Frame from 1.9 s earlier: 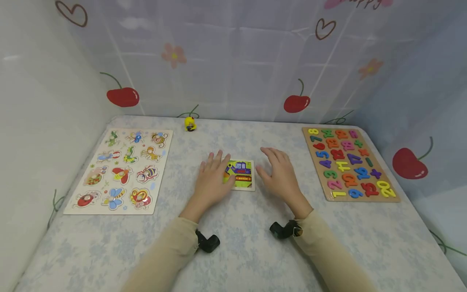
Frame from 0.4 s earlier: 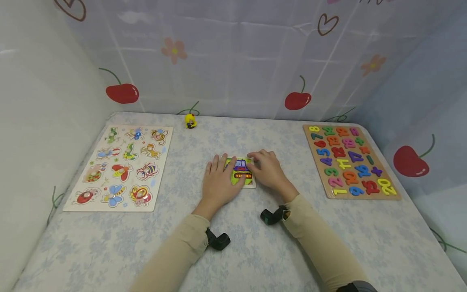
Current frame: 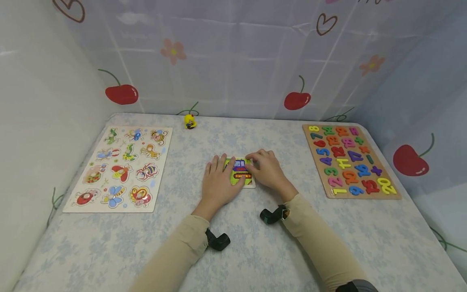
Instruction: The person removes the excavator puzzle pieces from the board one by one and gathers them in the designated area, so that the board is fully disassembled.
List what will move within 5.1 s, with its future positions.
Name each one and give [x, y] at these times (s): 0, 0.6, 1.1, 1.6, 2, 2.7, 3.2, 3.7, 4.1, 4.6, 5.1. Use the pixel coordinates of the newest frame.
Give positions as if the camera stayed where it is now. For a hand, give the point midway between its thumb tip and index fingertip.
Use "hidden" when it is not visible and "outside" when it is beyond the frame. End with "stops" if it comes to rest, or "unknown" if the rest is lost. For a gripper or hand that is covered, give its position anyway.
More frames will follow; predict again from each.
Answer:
green puzzle piece with purple cab edge: [248, 163] [248, 162] [248, 162] [248, 161] [257, 155] [295, 147] stops
right hand: [247, 162] [247, 162] [247, 161] [246, 160] [259, 153] [296, 145] [298, 147] [297, 147] [288, 146] [268, 150] [247, 159]

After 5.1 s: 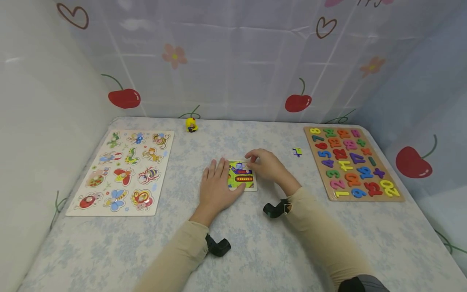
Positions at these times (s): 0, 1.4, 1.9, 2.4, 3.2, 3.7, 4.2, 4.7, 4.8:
green puzzle piece with cab window: [239, 165] [239, 165] [243, 160] [272, 151] [283, 148] stops
right hand: [248, 161] [240, 164] [246, 160] [276, 150] [287, 147] [288, 149] [280, 146] [263, 151] [258, 153]

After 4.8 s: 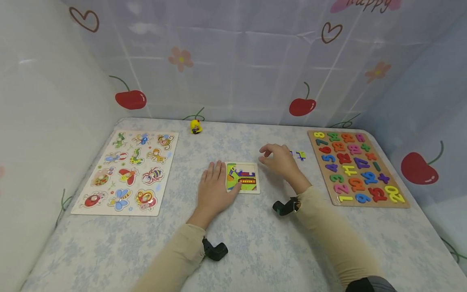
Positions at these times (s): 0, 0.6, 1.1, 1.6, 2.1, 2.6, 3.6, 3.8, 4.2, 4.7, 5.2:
green puzzle piece with excavator arm: [231, 168] [231, 168] [231, 168] [231, 167] [231, 168] [232, 167] [231, 167] [234, 162] [258, 154] [272, 152] [271, 153]
right hand: [261, 156] [237, 165] [235, 168] [235, 167] [235, 166] [235, 166] [234, 165] [237, 161] [262, 152] [275, 150] [275, 152]

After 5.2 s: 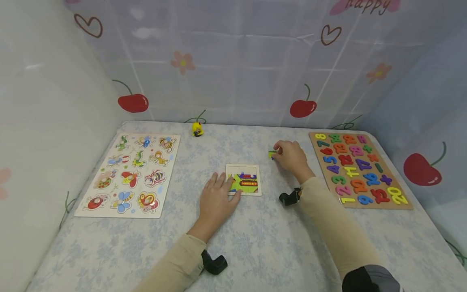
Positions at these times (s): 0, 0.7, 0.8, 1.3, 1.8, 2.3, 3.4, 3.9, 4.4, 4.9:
puzzle piece with purple excavator rear: [252, 177] [252, 177] [252, 177] [252, 177] [254, 176] [253, 174] [282, 170] [303, 171] stops
left hand: [238, 184] [244, 174] [245, 173] stops
right hand: [276, 153] [268, 165] [266, 166] [259, 172] [256, 175] [256, 176] [287, 169] [308, 169] [309, 170] [300, 167]

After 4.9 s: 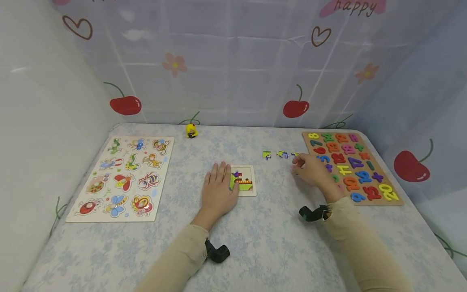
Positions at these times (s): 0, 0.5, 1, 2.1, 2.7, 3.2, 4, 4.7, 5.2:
puzzle piece with purple excavator body: [238, 176] [238, 176] [237, 177] [241, 170] [278, 168] [286, 169] stops
right hand: [294, 166] [260, 169] [240, 172] [241, 170] [278, 166] [286, 166] [280, 165] [246, 171] [234, 176]

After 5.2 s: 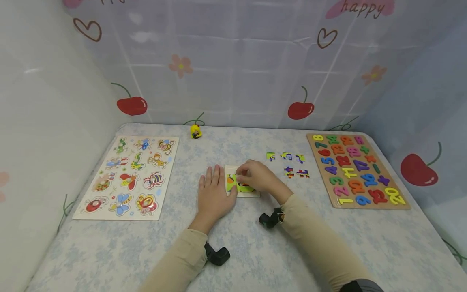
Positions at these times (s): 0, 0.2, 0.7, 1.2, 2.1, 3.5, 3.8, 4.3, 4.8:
green puzzle piece with orange bucket: [231, 179] [231, 179] [231, 179] [232, 174] [270, 171] hidden hidden [273, 170] [273, 170]
right hand: [238, 176] [237, 178] [236, 178] [236, 174] [274, 170] [261, 180] [256, 184] [252, 186] [253, 186]

